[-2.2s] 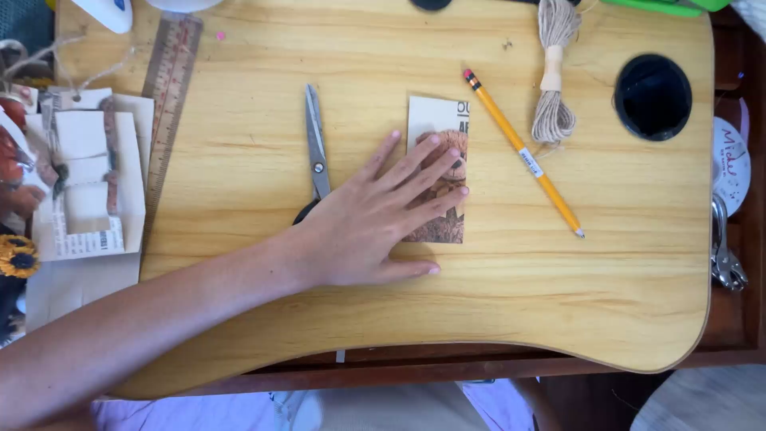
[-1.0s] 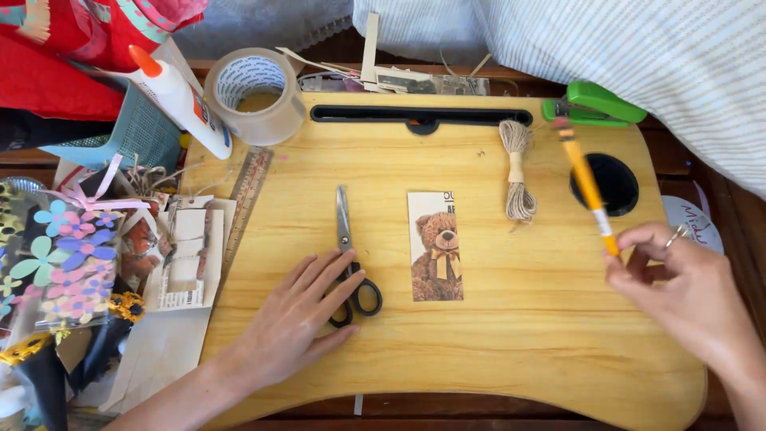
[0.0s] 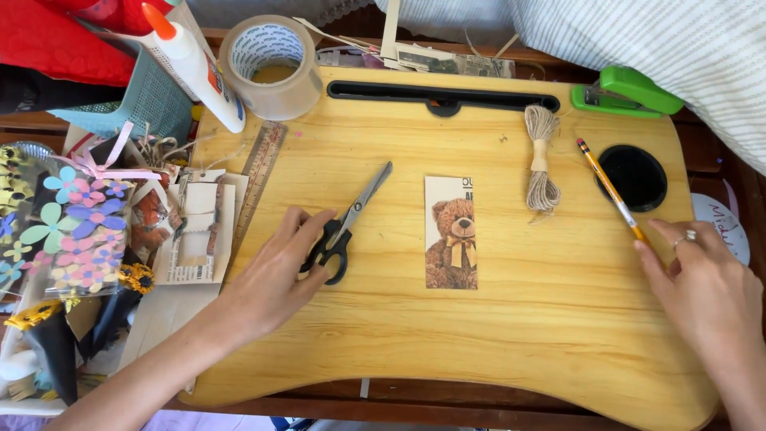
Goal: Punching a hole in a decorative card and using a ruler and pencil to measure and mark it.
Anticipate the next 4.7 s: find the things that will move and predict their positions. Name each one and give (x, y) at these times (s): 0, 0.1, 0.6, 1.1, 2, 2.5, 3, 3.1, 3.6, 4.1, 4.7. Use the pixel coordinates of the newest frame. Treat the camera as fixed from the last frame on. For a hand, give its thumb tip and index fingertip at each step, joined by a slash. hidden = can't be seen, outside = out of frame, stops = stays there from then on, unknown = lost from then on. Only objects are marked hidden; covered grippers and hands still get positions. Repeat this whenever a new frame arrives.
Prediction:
teddy bear card: (451, 232) (451, 232) (451, 232) (451, 232) (451, 232) (479, 240) (440, 243) (441, 243) (432, 256) (434, 230) (435, 235)
yellow pencil: (624, 211) (620, 214) (616, 203) (616, 203) (616, 203) (627, 194) stops
black-handled scissors: (346, 224) (352, 248) (465, 270) (660, 276) (599, 279) (615, 278) stops
metal hole punch: (725, 311) (725, 311) (725, 311) (725, 311) (725, 311) (725, 311) (725, 311) (728, 269) (745, 257) (738, 100) (531, 125)
left hand: (324, 267)/(339, 222) (332, 278)/(346, 244) (432, 343)/(444, 279) (291, 309)/(305, 277) (352, 287)/(369, 261) (432, 333)/(451, 286) (419, 274)/(412, 248) (435, 274)/(437, 236) (444, 232)/(451, 199) (435, 200)/(431, 185) (426, 195)/(437, 197)
right hand: (641, 246)/(650, 227) (621, 263)/(624, 242) (445, 280)/(425, 236) (621, 257)/(600, 232) (596, 241)/(605, 210) (687, 236)/(665, 205) (722, 288)/(742, 247) (697, 311)/(733, 243) (715, 290)/(727, 272) (680, 299)/(734, 210) (502, 143)/(513, 123)

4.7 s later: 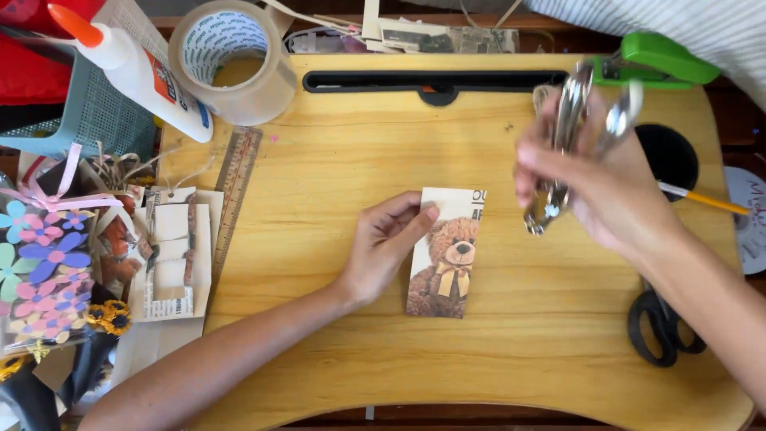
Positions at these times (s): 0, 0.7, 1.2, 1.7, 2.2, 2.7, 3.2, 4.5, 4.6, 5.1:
teddy bear card: (445, 254) (452, 263) (461, 271) (465, 271) (463, 266) (462, 265) (459, 267) (463, 276) (465, 277) (472, 254)
metal hole punch: (571, 146) (477, 121) (457, 141) (467, 136) (461, 141) (459, 142) (461, 144) (469, 162) (471, 162) (489, 146)
left hand: (434, 213)/(446, 214) (443, 222)/(457, 211) (450, 233)/(466, 217) (454, 234)/(469, 218) (450, 231)/(455, 229) (449, 229)/(456, 227) (446, 228)/(455, 218) (453, 232)/(465, 211) (454, 233)/(467, 211) (464, 248)/(467, 208)
right hand: (524, 151)/(535, 123) (518, 46)/(476, 64) (509, 61)/(480, 96) (498, 62)/(467, 88) (482, 71)/(473, 96) (477, 73)/(471, 99) (478, 70)/(467, 103) (449, 83)/(451, 102) (450, 84)/(452, 104) (489, 82)/(486, 99)

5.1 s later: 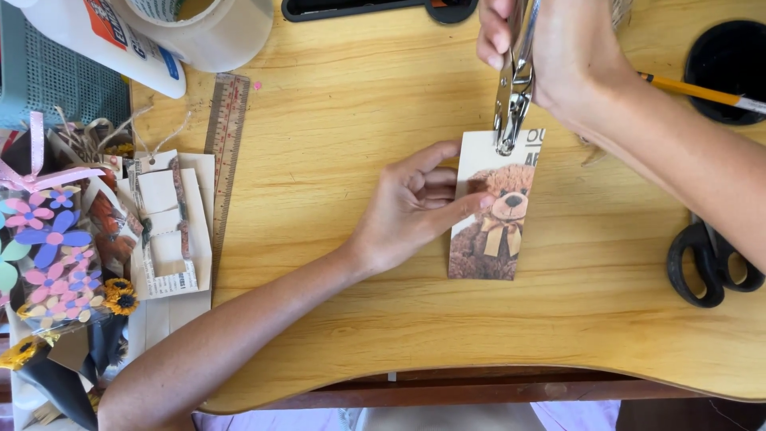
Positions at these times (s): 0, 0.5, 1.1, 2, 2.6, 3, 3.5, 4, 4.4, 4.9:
teddy bear card: (494, 206) (494, 203) (488, 233) (489, 239) (486, 226) (475, 198) (471, 186) stops
metal hole punch: (518, 66) (517, 64) (504, 85) (517, 80) (508, 72) (489, 41) (480, 22) (475, 25) stops
left hand: (486, 203)/(488, 152) (479, 193)/(485, 153) (530, 155)/(533, 117) (512, 203)/(498, 127) (479, 198)/(487, 176) (465, 169)/(471, 150) (461, 154)/(468, 140) stops
right hand: outside/(511, 3) outside/(514, 3) outside/(495, 37) outside outside outside outside outside stops

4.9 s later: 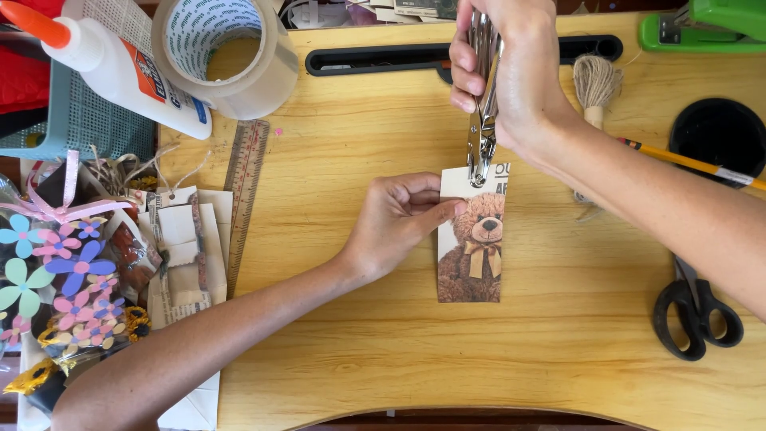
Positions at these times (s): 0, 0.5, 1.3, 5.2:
teddy bear card: (472, 235) (471, 235) (482, 232) (456, 295)
metal hole punch: (483, 99) (487, 100) (503, 104) hidden
left hand: (464, 207)/(472, 188) (463, 207)/(471, 188) (502, 171)/(499, 150) (467, 240)/(451, 257)
right hand: (471, 7)/(466, 32) (477, 4)/(466, 32) (485, 8)/(480, 28) (764, 269)/(765, 230)

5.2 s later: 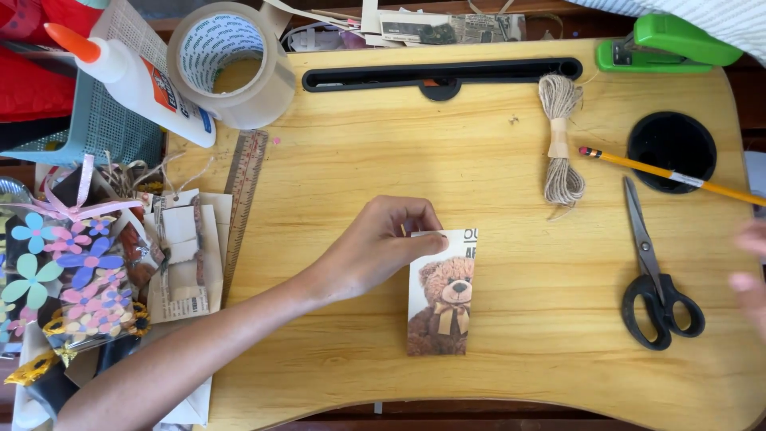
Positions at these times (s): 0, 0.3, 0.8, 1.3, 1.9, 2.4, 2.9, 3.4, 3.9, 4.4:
teddy bear card: (440, 292) (443, 294) (444, 296) (438, 292) (448, 269) (452, 266) (453, 267) (453, 268) (449, 274) (449, 274)
yellow pencil: (679, 177) (679, 177) (679, 177) (679, 177) (679, 177) (679, 177) (681, 176) (683, 175) (727, 210) (762, 237)
left hand: (449, 239)/(434, 255) (447, 239)/(439, 254) (443, 244)/(438, 254) (443, 236)/(436, 248) (457, 313)/(471, 223) (465, 292)/(464, 199) (452, 293)/(459, 260) (451, 352)/(470, 310) (275, 227)/(257, 185) (263, 203)/(244, 149)
right hand: (729, 271)/(728, 234) (535, 353)/(491, 325) (498, 311)/(473, 296) (513, 340)/(499, 325) (578, 287)/(535, 289) (569, 278)/(540, 256) unknown

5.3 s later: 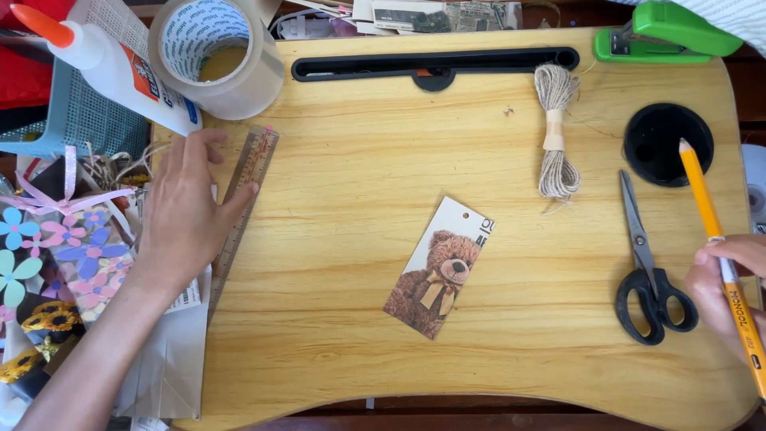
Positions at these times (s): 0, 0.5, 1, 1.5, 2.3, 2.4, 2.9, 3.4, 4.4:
yellow pencil: (725, 266) (711, 274) (709, 283) (679, 302) (575, 312) (591, 338) (643, 322) (564, 271) (570, 212)
transparent plastic ruler: (233, 224) (238, 226) (239, 232) (171, 207) (451, 268) (459, 269) (540, 261) (456, 274) (449, 260)
left hand: (253, 189)/(226, 144) (268, 194)/(240, 143) (270, 178)/(268, 173) (123, 108)/(140, 101) (367, 171)/(364, 177) (384, 182)/(383, 185) (424, 279)/(443, 263) (424, 269)/(455, 257) (450, 277)/(455, 247)
right hand: (723, 247)/(738, 266) (710, 251)/(726, 271) (686, 270)/(710, 290) (644, 287)/(631, 267) (561, 373)/(569, 363) (568, 401)/(614, 403) (594, 358)/(622, 372) (527, 289)/(531, 280) (515, 262)/(550, 249)

